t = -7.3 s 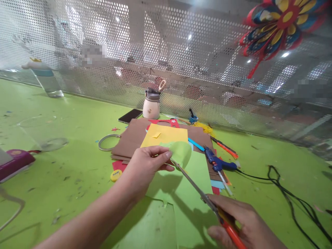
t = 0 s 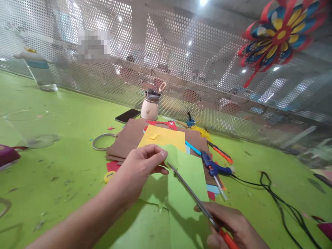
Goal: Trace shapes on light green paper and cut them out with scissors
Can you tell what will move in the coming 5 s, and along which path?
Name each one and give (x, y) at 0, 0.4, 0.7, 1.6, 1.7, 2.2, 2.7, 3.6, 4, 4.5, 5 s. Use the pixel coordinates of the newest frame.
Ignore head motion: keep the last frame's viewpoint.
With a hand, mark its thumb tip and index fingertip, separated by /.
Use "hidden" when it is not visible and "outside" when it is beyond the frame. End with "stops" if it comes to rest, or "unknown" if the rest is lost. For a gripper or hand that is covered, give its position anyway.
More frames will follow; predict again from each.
orange-handled scissors: (206, 211) (206, 210) (206, 210) (204, 208) (205, 208) (203, 204) (203, 202) stops
small light green paper cutout: (171, 157) (171, 156) (172, 156) (173, 156) (174, 156) (177, 156) (175, 155) (177, 155) (176, 153) (175, 154) (177, 157)
left hand: (171, 152)/(168, 161) (171, 153)/(166, 162) (171, 152)/(166, 162) (173, 157)/(168, 160) (173, 157)/(168, 161) (174, 157)/(170, 155) (173, 158)/(168, 160) (172, 159)/(168, 160) (170, 157)/(165, 157) (174, 159)/(167, 159) (175, 165)/(169, 164)
right hand: (200, 239)/(198, 226) (201, 237)/(196, 222) (199, 236)/(198, 223) (200, 231)/(198, 221) (200, 232)/(198, 220) (199, 233)/(194, 205) (201, 222)/(197, 196) (200, 221)/(195, 197) (201, 226)/(196, 207) (201, 221)/(196, 194) (201, 223)/(196, 194)

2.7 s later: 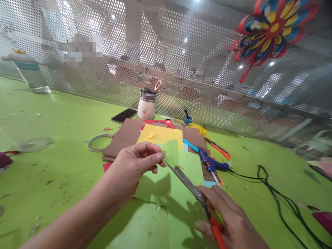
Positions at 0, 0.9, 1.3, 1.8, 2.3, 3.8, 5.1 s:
small light green paper cutout: (170, 153) (172, 153) (170, 151) (170, 152) (172, 155) (171, 153) (168, 144)
left hand: (168, 156)/(163, 158) (167, 157)/(163, 158) (165, 155)/(160, 156) (169, 157)/(162, 157) (170, 163)/(164, 162) (164, 156)/(158, 158) (164, 153)/(157, 153)
right hand: (198, 218)/(194, 193) (198, 217)/(192, 194) (198, 222)/(193, 204) (198, 217)/(194, 191) (199, 219)/(193, 191) (201, 219)/(196, 193) (198, 222)/(194, 197)

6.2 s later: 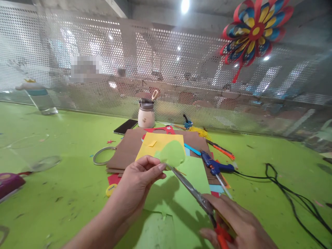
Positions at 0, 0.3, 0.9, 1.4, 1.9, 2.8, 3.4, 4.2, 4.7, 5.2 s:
small light green paper cutout: (172, 154) (172, 155) (169, 158) (171, 158) (177, 159) (179, 160) (175, 163) stops
left hand: (167, 164)/(161, 167) (168, 164)/(161, 167) (161, 158)/(163, 163) (166, 165)/(161, 166) (170, 168)/(165, 170) (174, 171)/(169, 173) (168, 166)/(164, 170) (174, 174)/(168, 177) (167, 167)/(167, 170) (170, 168)/(164, 171)
right hand: (205, 226)/(202, 199) (205, 226)/(201, 198) (207, 228)/(204, 200) (209, 224)/(206, 200) (209, 230)/(206, 199) (212, 227)/(208, 198) (211, 229)/(208, 200) (214, 230)/(210, 199) (212, 231)/(208, 200) (213, 225)/(208, 198)

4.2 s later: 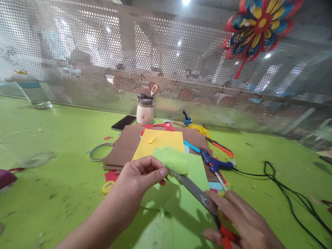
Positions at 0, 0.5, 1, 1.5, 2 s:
left hand: (173, 172)/(166, 175) (165, 165)/(166, 167) (168, 165)/(162, 169) (169, 166)/(163, 170) (168, 163)/(162, 166)

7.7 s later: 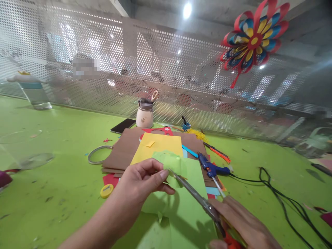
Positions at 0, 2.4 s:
left hand: (173, 173)/(166, 177) (179, 185)/(180, 193)

